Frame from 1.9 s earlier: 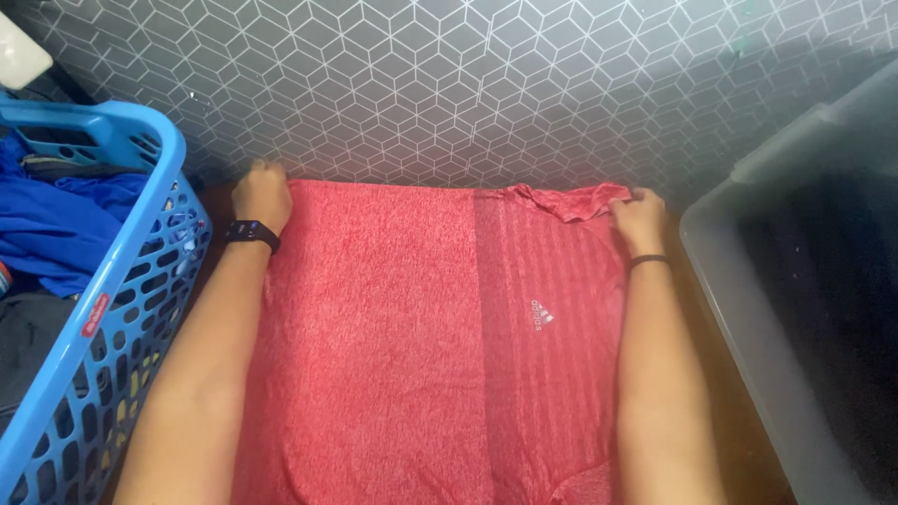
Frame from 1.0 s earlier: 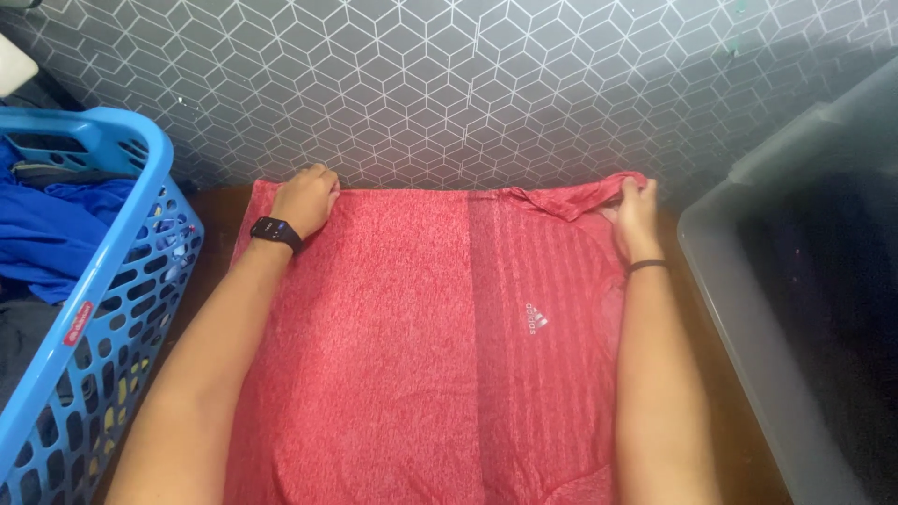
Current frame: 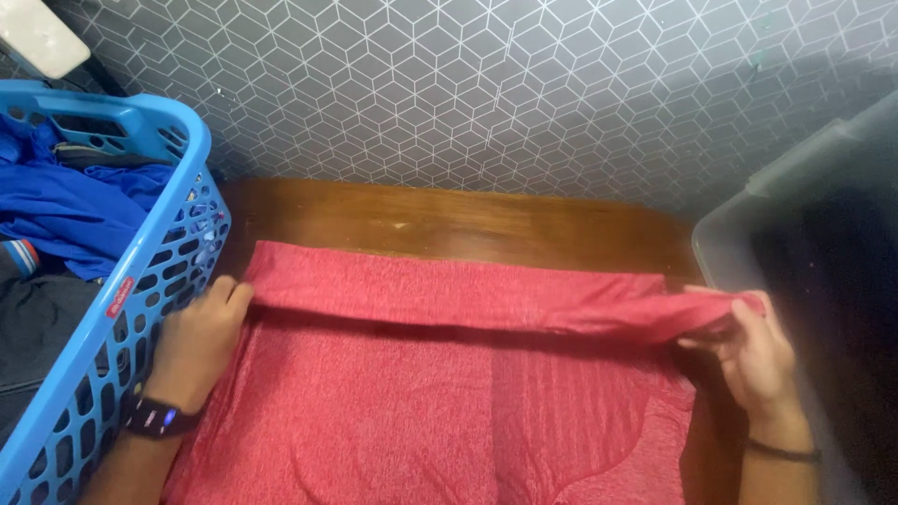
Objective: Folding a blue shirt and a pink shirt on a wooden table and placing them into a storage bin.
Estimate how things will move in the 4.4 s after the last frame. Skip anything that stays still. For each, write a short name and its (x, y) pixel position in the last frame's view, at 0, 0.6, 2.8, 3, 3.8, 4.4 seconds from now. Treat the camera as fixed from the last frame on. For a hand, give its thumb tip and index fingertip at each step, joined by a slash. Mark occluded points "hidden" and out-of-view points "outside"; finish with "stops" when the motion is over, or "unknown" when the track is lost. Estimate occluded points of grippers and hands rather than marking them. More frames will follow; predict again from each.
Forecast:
pink shirt: (456, 372) (452, 381) (463, 396) (504, 389) (505, 358) (464, 298)
left hand: (233, 309)/(245, 294) (232, 331)/(241, 321) (53, 223)/(53, 217) (148, 250)/(138, 227) (146, 227)/(139, 221) (292, 188)/(283, 189)
right hand: (741, 298)/(726, 295) (688, 327)/(707, 349) unknown

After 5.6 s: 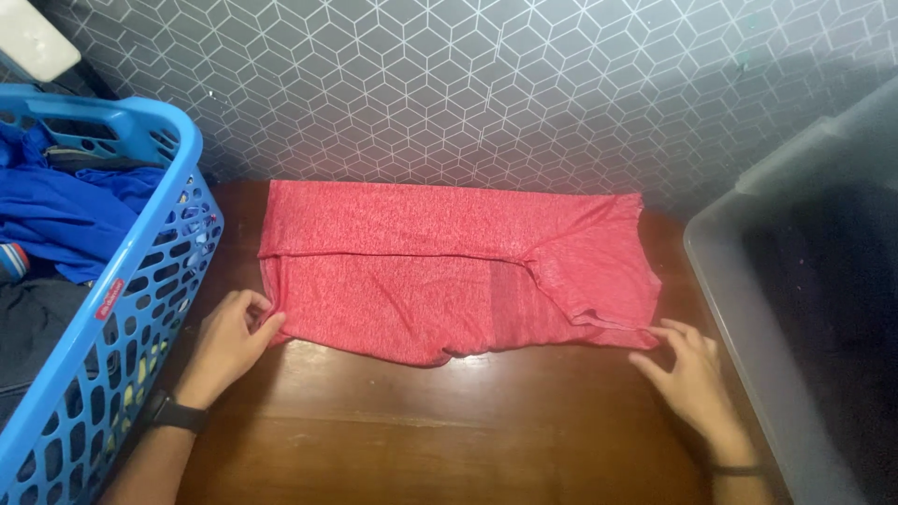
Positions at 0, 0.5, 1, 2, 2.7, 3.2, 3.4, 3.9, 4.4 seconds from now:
pink shirt: (460, 269) (461, 272) (459, 273) (462, 276) (466, 286) stops
left hand: (282, 315)/(264, 309) (248, 288)/(235, 281) (257, 308)/(261, 300) (254, 307)/(256, 299) (247, 317)/(252, 303) (321, 283)/(301, 267) (411, 228)/(404, 213) (443, 228)/(441, 196) (363, 220)/(348, 186)
right hand: (632, 363)/(652, 329) (671, 311)/(676, 305) (666, 319)/(664, 307) (687, 314)/(690, 301) (680, 363)/(677, 352) (638, 284)/(641, 265) (535, 226)/(535, 207) (467, 236)/(478, 202) (470, 237)/(482, 202)

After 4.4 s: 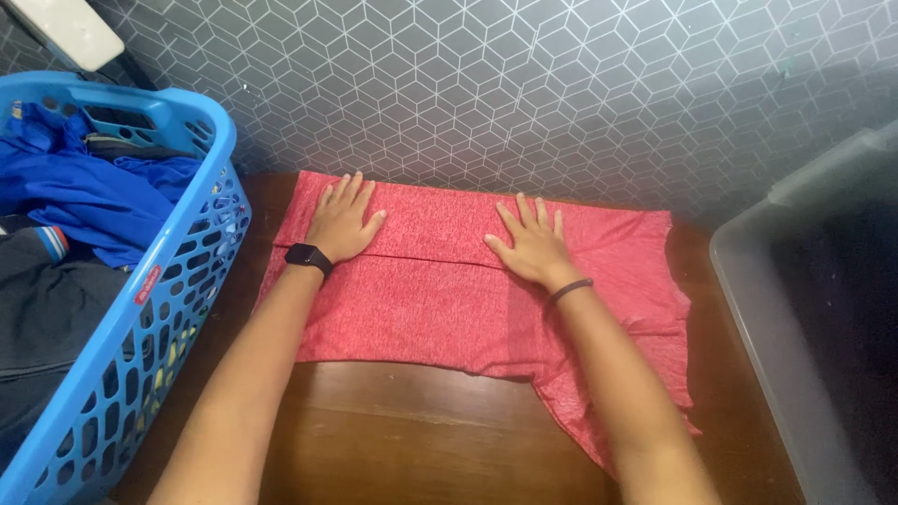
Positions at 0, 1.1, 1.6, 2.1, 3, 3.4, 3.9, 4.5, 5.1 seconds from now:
left hand: (383, 214)/(370, 180) (386, 214)/(368, 176) (542, 291)/(545, 277) (601, 328)/(600, 321) (611, 263)/(612, 255) (560, 233)/(574, 233) (572, 231)/(581, 222) (558, 234)/(572, 210) (581, 257)/(578, 221)
right hand: (489, 235)/(502, 201) (610, 257)/(613, 241) (615, 259)/(619, 245) (615, 259)/(621, 248) (626, 276)/(621, 260) (653, 257)/(642, 241) (661, 235)/(659, 239) (637, 246)/(650, 217) (603, 258)/(617, 223)

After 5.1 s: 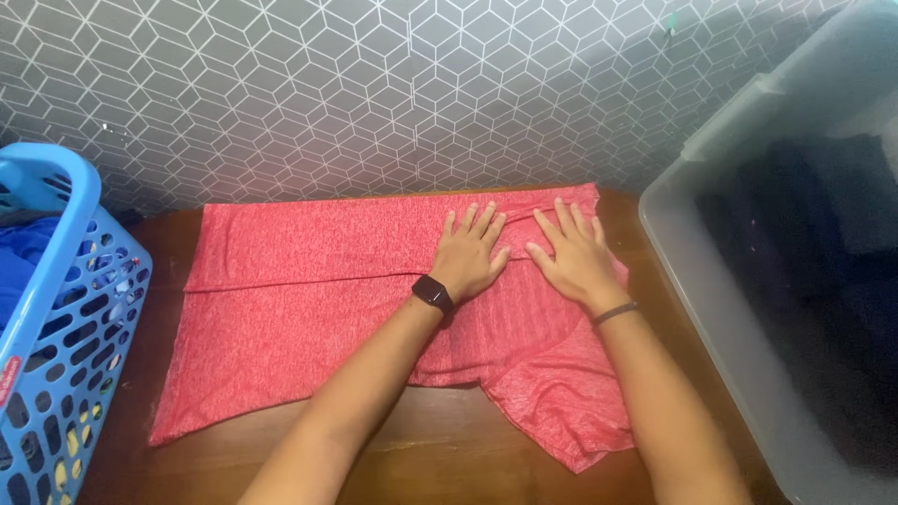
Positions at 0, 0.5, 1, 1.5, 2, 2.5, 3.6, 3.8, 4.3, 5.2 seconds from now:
pink shirt: (407, 302) (407, 302) (407, 302) (406, 308) (406, 313) (404, 313) (406, 315) (405, 312) (402, 285) (404, 251)
left hand: (508, 250)/(501, 214) (388, 380)/(399, 333) (265, 443)/(289, 402) (208, 440)/(223, 402) (240, 436)/(261, 404) (272, 433)/(291, 405) (249, 411)/(261, 389) (220, 431)/(227, 413) (206, 316)/(207, 312) (221, 215)/(215, 211)
right hand: (530, 248)/(538, 210) (567, 304)/(583, 274) (614, 374)/(655, 364) (672, 407)/(662, 387) (651, 391)/(648, 379) (622, 413)/(609, 393) (643, 407)/(630, 383) (658, 405)/(644, 380) (659, 312)/(644, 280) (608, 202)/(603, 182)

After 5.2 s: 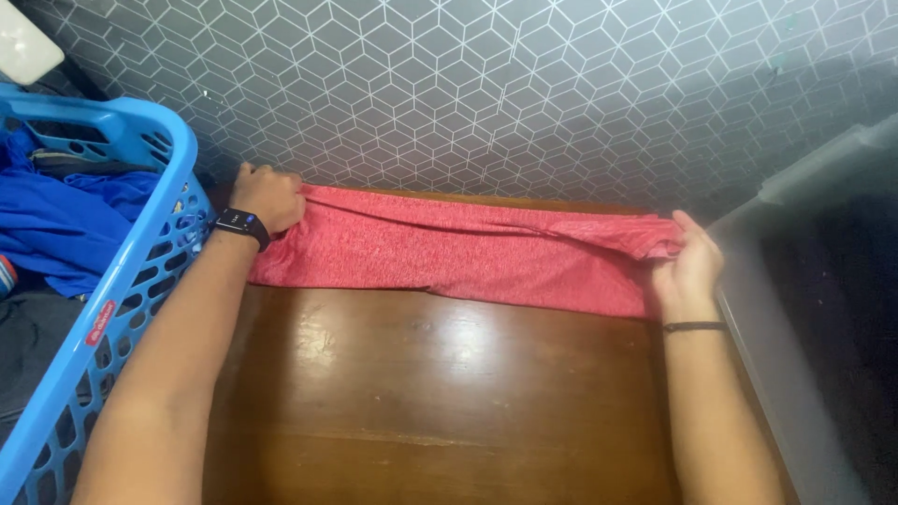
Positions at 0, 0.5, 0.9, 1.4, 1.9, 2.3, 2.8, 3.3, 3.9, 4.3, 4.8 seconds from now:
left hand: (298, 195)/(292, 190) (316, 186)/(307, 172) (375, 253)/(361, 216) (343, 271)/(319, 216) (473, 255)/(468, 241) (528, 282)/(531, 242) (535, 294)/(526, 237) (535, 292)/(527, 235) (534, 289)/(526, 234) (573, 279)/(579, 255) (595, 277)/(602, 260)
right hand: (681, 230)/(678, 210) (657, 227)/(658, 202) (616, 228)/(624, 200) (607, 229)/(625, 197) (580, 236)/(596, 230) (556, 255)/(560, 247) (610, 246)/(621, 234) (618, 241)/(623, 229) (643, 243)/(643, 236) (642, 245)/(642, 234) (651, 251)/(651, 237)

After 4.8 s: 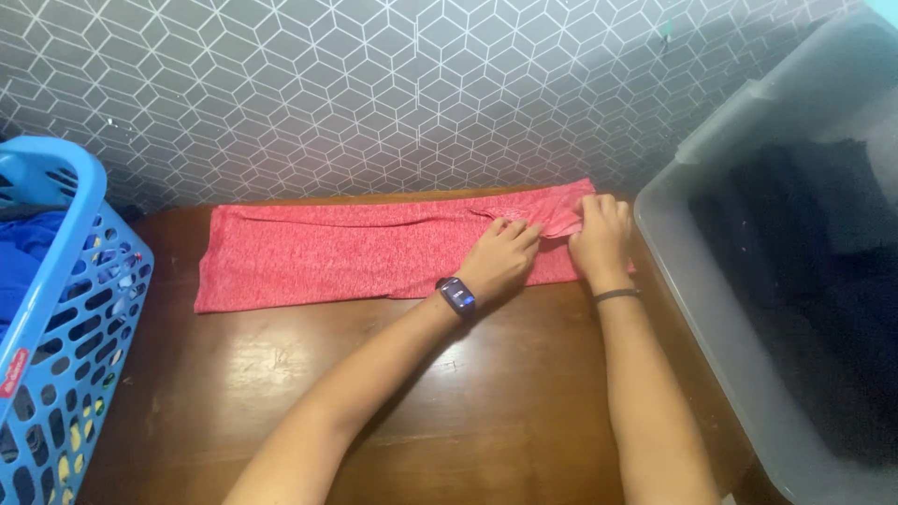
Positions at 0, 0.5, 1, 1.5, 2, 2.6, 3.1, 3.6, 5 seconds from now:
pink shirt: (410, 250) (409, 249) (411, 251) (408, 249) (408, 249) (408, 249) (410, 252) (410, 252) (462, 243)
left hand: (528, 257)/(533, 241) (518, 256)/(520, 236) (519, 268)/(519, 258) (519, 278)/(517, 276) (391, 262)/(390, 260) (238, 231)/(218, 212) (225, 239)/(200, 241) (224, 233)/(205, 234) (326, 256)/(326, 215)
right hand: (581, 226)/(579, 212) (615, 226)/(606, 216) (604, 221)/(605, 222) (519, 232)/(528, 198) (519, 212)/(525, 189) (495, 221)/(513, 192) (496, 223)/(513, 194) (430, 235)/(435, 220) (428, 213)/(410, 189)

